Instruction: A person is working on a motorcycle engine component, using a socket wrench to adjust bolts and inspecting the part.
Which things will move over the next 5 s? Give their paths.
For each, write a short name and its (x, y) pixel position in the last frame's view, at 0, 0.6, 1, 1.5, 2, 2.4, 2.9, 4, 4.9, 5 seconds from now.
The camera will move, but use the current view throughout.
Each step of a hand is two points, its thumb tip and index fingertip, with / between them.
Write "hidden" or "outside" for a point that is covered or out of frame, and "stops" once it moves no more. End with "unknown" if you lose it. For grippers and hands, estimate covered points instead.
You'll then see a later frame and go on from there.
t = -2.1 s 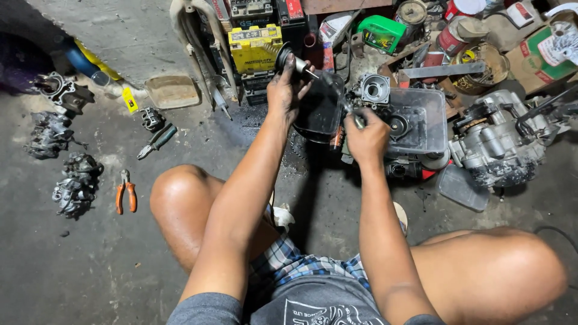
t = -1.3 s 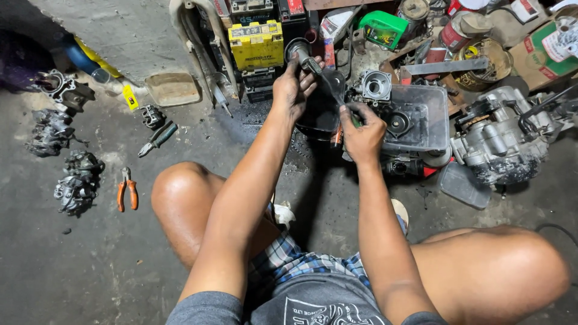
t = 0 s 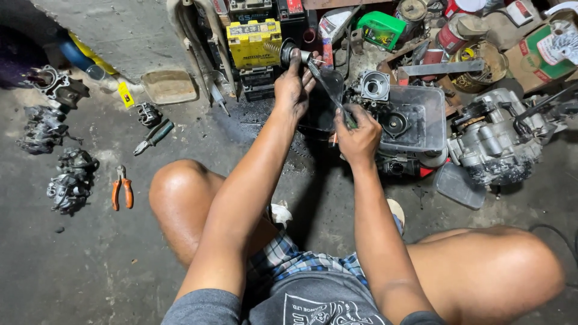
carburetor slide with black diaphragm and spring: (289, 53) (290, 52) (303, 46) (313, 51) (316, 57) (321, 61) stops
green-handled cleaning brush: (335, 98) (332, 100) (329, 117) (359, 92) (349, 95) stops
left hand: (294, 52)/(308, 58) (293, 54)/(302, 59) (303, 68)/(293, 50) (314, 69)/(304, 47) (315, 69)/(306, 51) (314, 76)/(314, 56) (314, 80)/(311, 59) stops
right hand: (341, 115)/(345, 107) (343, 115)/(344, 113) (338, 126)/(342, 123) (362, 104)/(365, 100) (355, 108)/(359, 103) (357, 109)/(360, 103) (356, 110)/(359, 104) (357, 112)/(362, 105) stops

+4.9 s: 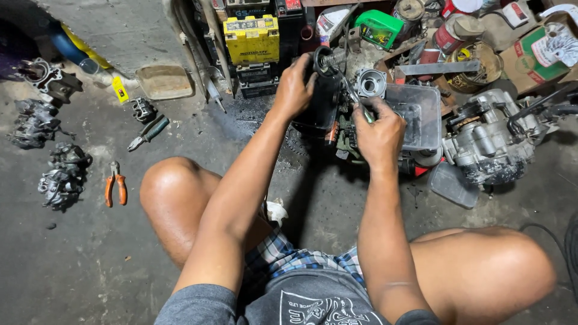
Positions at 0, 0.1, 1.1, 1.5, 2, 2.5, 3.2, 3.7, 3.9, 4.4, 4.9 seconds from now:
left hand: (314, 75)/(314, 56) (311, 75)/(311, 58) (313, 74)/(315, 56) (315, 78)/(316, 54) (311, 77)/(308, 55) (312, 72)/(308, 50) (311, 72)/(310, 55) (313, 77)/(311, 52) (315, 77)/(318, 58) (301, 75)/(306, 48) (306, 73)/(306, 48)

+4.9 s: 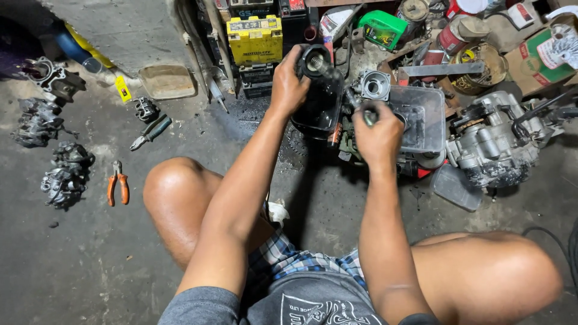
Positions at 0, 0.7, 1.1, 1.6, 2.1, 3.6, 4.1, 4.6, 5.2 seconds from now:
carburetor slide with black diaphragm and spring: (314, 61) (316, 66) (325, 69) (325, 66) (325, 63) (322, 68) (315, 62) (319, 66) (325, 70)
green-handled cleaning brush: (357, 105) (351, 101) (354, 97) (353, 98) (353, 96) (342, 115) (356, 105) (350, 100) (348, 99)
left hand: (308, 75)/(308, 50) (303, 80)/(299, 54) (321, 88)/(312, 58) (314, 79)/(309, 54) (318, 78)/(315, 56) (317, 67)/(322, 50) (304, 78)/(301, 50) (308, 79)/(304, 56) (316, 84)/(313, 62)
right hand: (360, 113)/(364, 106) (359, 114)/(361, 109) (364, 113)/(365, 107) (365, 112)/(365, 110) (360, 111)/(364, 101) (349, 123)/(353, 118) (359, 112)/(360, 108) (355, 111)/(359, 105) (354, 112)/(357, 105)

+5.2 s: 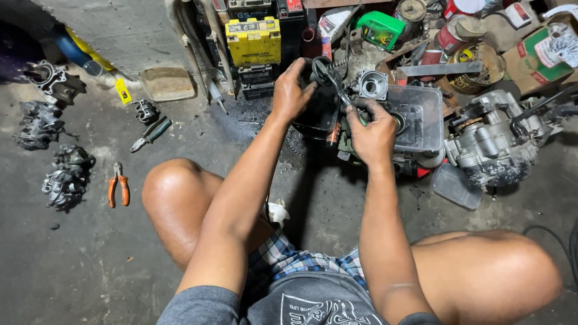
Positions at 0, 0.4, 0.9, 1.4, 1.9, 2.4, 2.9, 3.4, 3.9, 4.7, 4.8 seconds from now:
carburetor slide with black diaphragm and spring: (322, 70) (312, 64) (323, 72) (322, 80) (323, 74) (319, 74) (309, 73) (315, 71) (323, 68) (316, 64) (316, 67)
green-handled cleaning brush: (346, 99) (344, 103) (357, 99) (351, 100) (361, 99) (367, 94) (337, 123) (346, 103) (356, 101) stops
left hand: (314, 85)/(311, 63) (302, 79)/(303, 56) (308, 87)/(320, 65) (315, 89)/(319, 69) (309, 92)/(310, 67) (311, 89)/(309, 70) (299, 87)/(293, 62) (302, 84)/(303, 63) (312, 85)/(309, 60) (305, 77)/(307, 54) (305, 79)/(308, 56)
right hand: (352, 111)/(354, 105) (351, 115)/(352, 107) (363, 109)/(367, 103) (362, 114)/(362, 109) (368, 109)/(368, 105) (374, 107)/(377, 102) (348, 131)/(350, 128) (356, 114)/(359, 111) (360, 107)/(368, 101) (369, 113)/(370, 110) (368, 113)/(370, 111)

